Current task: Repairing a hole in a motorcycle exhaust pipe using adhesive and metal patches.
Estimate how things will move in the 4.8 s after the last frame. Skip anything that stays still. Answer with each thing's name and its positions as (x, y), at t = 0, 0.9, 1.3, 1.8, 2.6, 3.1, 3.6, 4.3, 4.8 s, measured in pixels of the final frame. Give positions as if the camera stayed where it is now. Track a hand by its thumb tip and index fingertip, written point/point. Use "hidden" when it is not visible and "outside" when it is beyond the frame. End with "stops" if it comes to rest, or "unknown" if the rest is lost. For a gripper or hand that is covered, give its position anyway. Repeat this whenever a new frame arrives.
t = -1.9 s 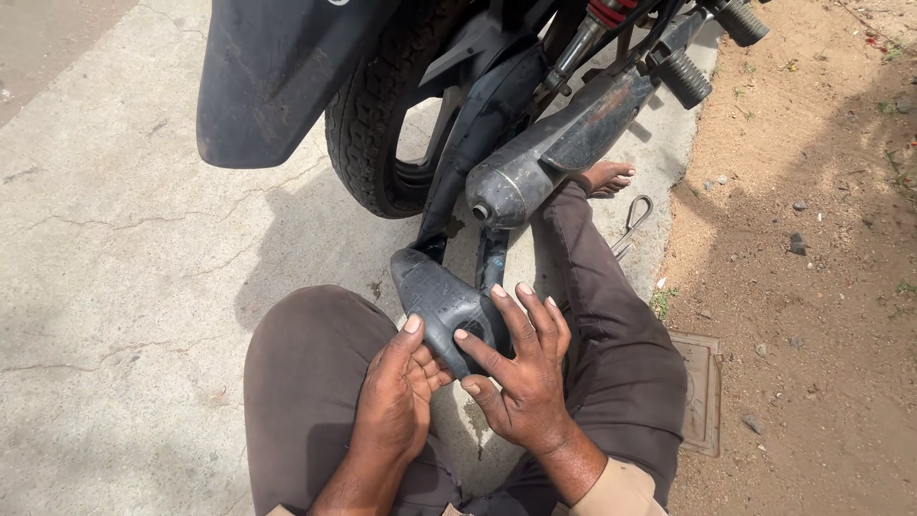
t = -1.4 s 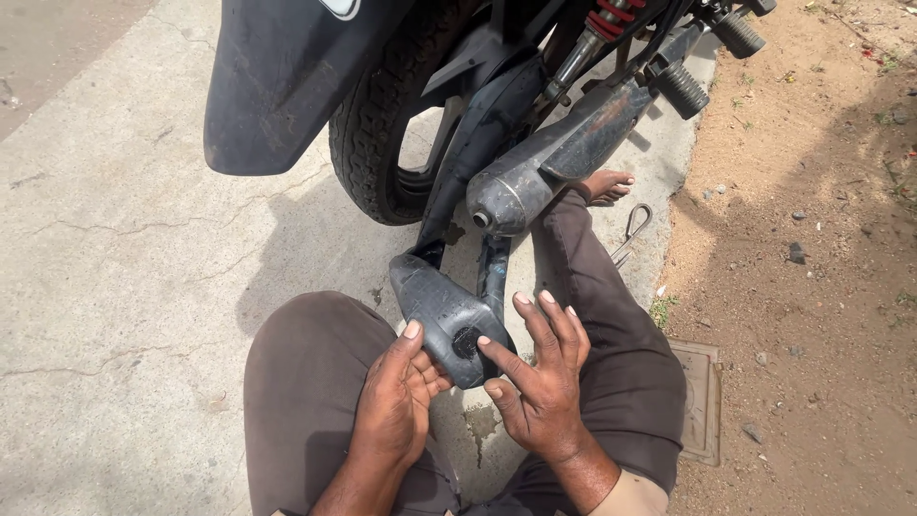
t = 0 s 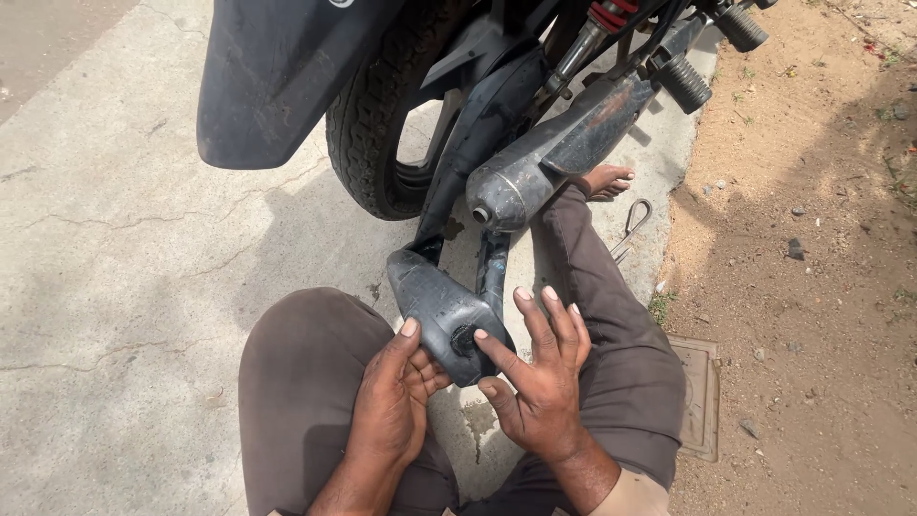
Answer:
black rubber inner tube: (438, 302) (440, 304) (438, 304) (436, 300) (441, 306) (372, 307) (382, 326) (388, 322) (401, 316)
metal tin box with hinged lid: (695, 398) (695, 398) (695, 398) (695, 398) (669, 373) (628, 355) (616, 365) stops
left hand: (403, 323)/(445, 332) (432, 336)/(449, 335) (430, 335)/(449, 333) (429, 334)/(446, 332) (407, 328)/(426, 328) (335, 317)/(343, 319) (346, 330)/(349, 330) (356, 331)/(364, 330) (370, 326)/(378, 324)
right hand: (473, 388)/(472, 337) (474, 384)/(471, 335) (473, 387)/(472, 338) (475, 393)/(469, 344) (678, 350)/(679, 344) (638, 360)/(633, 361) (596, 326)/(599, 324) (586, 333)/(590, 332) (603, 341)/(608, 343)

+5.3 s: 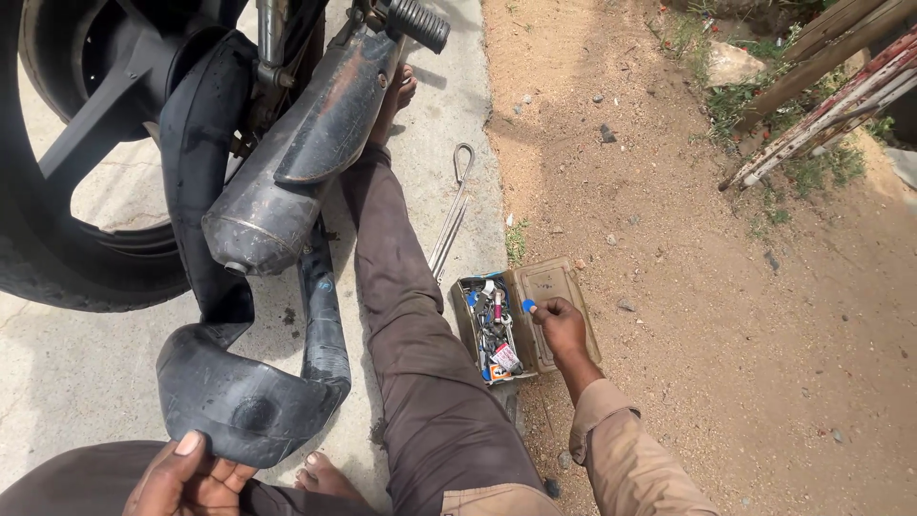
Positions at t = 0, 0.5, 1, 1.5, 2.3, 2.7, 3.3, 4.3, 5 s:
black rubber inner tube: (236, 394) (228, 396) (218, 404) (220, 407) (223, 408) (212, 412) (216, 409) (200, 420) (203, 423)
small round black patch with blue backing: (529, 305) (549, 307) (465, 325) (404, 411) (334, 476) (302, 484) (300, 480) (285, 491) (282, 501)
left hand: (186, 441)/(219, 414) (211, 449)/(227, 416) (258, 463)/(262, 465) (244, 491)/(242, 439) (266, 490)/(250, 440) (276, 505)/(245, 444) (279, 504)/(234, 446) (268, 504)/(250, 467) (277, 507)/(258, 475)
right hand: (535, 308)/(539, 309) (560, 311)/(563, 308) (467, 329)/(468, 323) (414, 411)/(400, 396) (334, 453)/(330, 456) (315, 461)/(295, 466) (308, 470)/(291, 470) (306, 490)/(293, 485) (293, 509)/(294, 492)

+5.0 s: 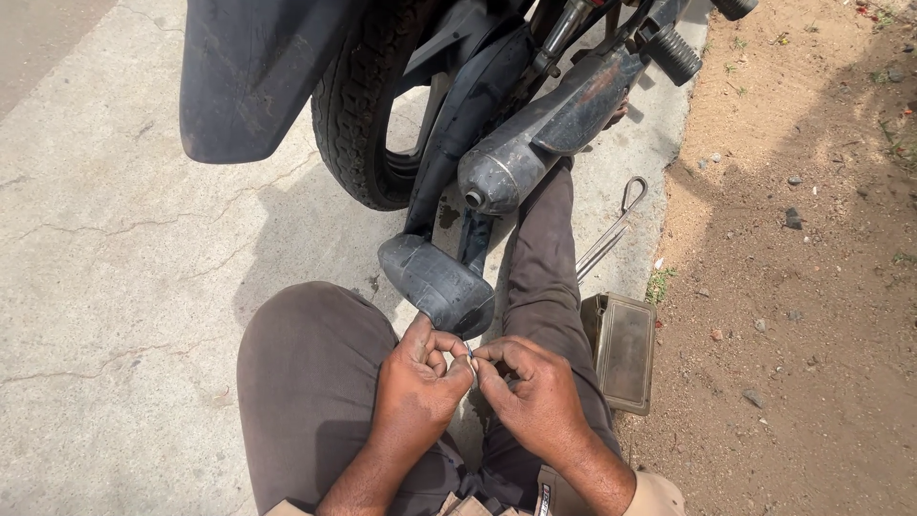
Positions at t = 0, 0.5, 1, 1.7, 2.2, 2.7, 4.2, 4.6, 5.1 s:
black rubber inner tube: (437, 282) (441, 284) (438, 282) (441, 285) (443, 283) (440, 278) (441, 273) (434, 285) (460, 279)
small round black patch with blue backing: (471, 360) (476, 362) (475, 363) (475, 364) (482, 361) (476, 354) (467, 343) (459, 358) (496, 353)
left hand: (468, 361)/(457, 336) (468, 367)/(461, 343) (467, 363)/(456, 333) (468, 368)/(462, 351) (468, 375)/(458, 354) (464, 364)/(452, 315) (455, 351)/(428, 303) (443, 364)/(429, 314) (485, 361)/(474, 315)
right hand: (480, 367)/(481, 357) (483, 364)/(486, 359) (483, 366)/(483, 356) (482, 365)/(486, 360) (503, 349)/(513, 349) (737, 275)/(771, 261) (790, 278)/(769, 270) outside/(885, 227) (522, 348)/(506, 337)

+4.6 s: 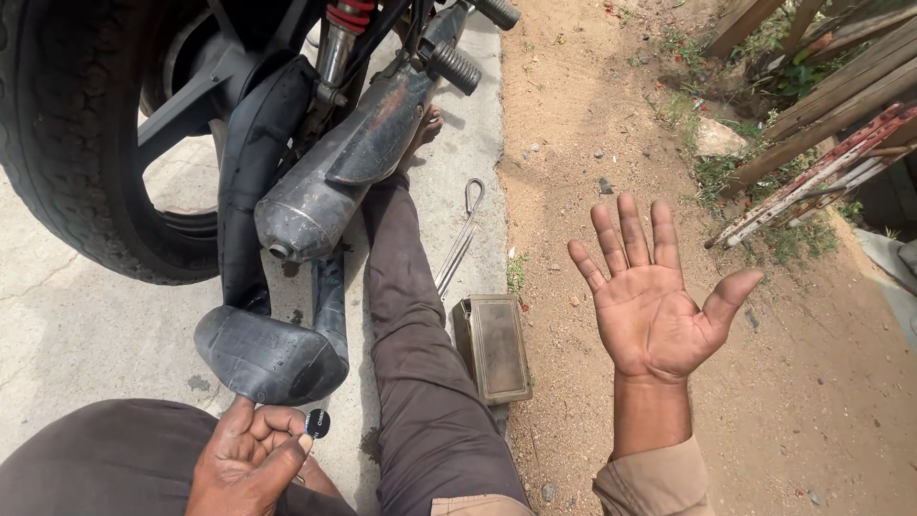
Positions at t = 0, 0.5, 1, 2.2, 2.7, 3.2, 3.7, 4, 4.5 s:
small round black patch with blue backing: (318, 423) (344, 413) (353, 414) (343, 423) stops
left hand: (298, 438)/(274, 384) (329, 429)/(313, 376) (327, 427)/(304, 380) (324, 420)/(275, 373) (326, 422)/(289, 377) (322, 418)/(276, 376) (323, 421)/(305, 402) (330, 425)/(306, 411) (321, 422)/(299, 393)
right hand: (747, 277)/(648, 197) (369, 399)/(355, 389) (375, 410)/(364, 405) (357, 413)/(348, 412) (356, 413)/(349, 414) (355, 415)/(350, 407) (363, 406)/(361, 395) stops

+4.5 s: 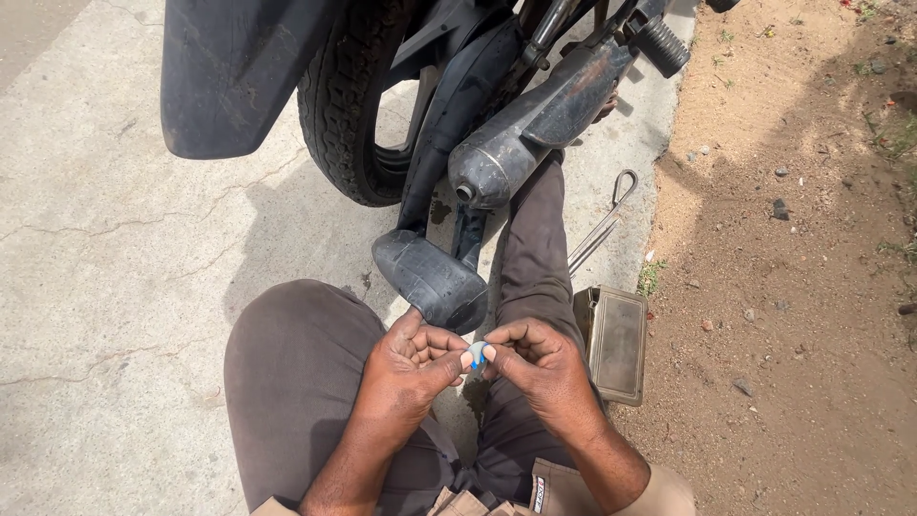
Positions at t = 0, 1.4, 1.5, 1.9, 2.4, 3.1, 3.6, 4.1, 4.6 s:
black rubber inner tube: (430, 278) (417, 271) (416, 270) (420, 275) (423, 277) (438, 293) (426, 303) stops
small round black patch with blue backing: (479, 354) (454, 334) (454, 334) (461, 339) (466, 341) (497, 332) (487, 330) (480, 338) (459, 347)
left hand: (463, 351)/(443, 322) (443, 335)/(417, 305) (444, 334)/(416, 307) (446, 343)/(420, 309) (443, 332)/(409, 310) (402, 308)/(429, 309) (390, 312)/(416, 296) (394, 315)/(422, 297) (401, 316)/(430, 301)
right hand: (495, 351)/(491, 343) (506, 347)/(509, 315) (489, 359)/(487, 336) (462, 360)/(465, 340) (471, 349)/(476, 340) (509, 341)/(509, 328) (505, 338)/(503, 328) (498, 347)/(496, 341) (475, 355)/(475, 354)

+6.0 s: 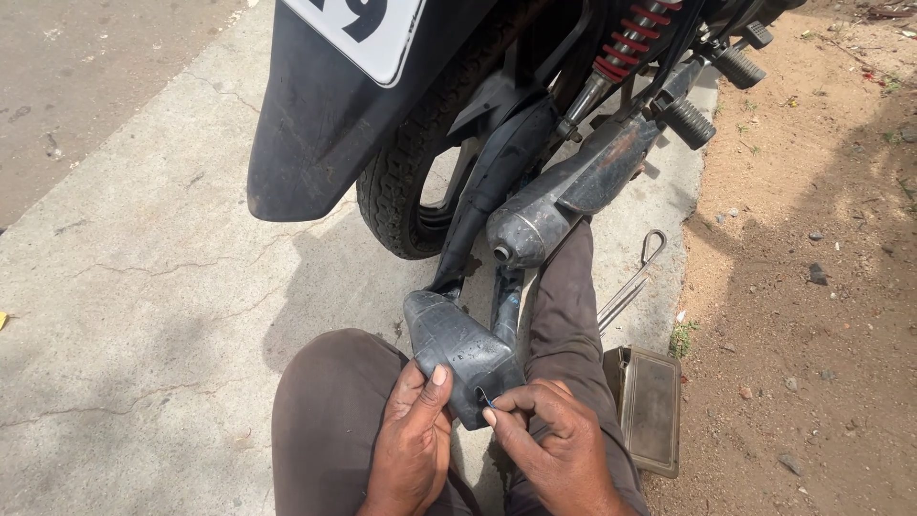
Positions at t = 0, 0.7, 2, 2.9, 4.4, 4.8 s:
black rubber inner tube: (460, 351) (458, 350) (460, 352) (472, 352) (551, 235) (548, 236)
small round black patch with blue backing: (483, 400) (485, 396) (484, 392) hidden (562, 235) (543, 236)
left hand: (436, 367)/(462, 353) (437, 366)/(463, 354) (437, 366)/(460, 356) (486, 377)/(474, 355) (570, 255)/(556, 217) (555, 260)/(541, 216)
right hand: (493, 418)/(499, 415) (500, 408)/(501, 405) (501, 406)/(508, 406) (522, 400)/(523, 368) (577, 239)/(579, 242) (651, 303)/(649, 308)

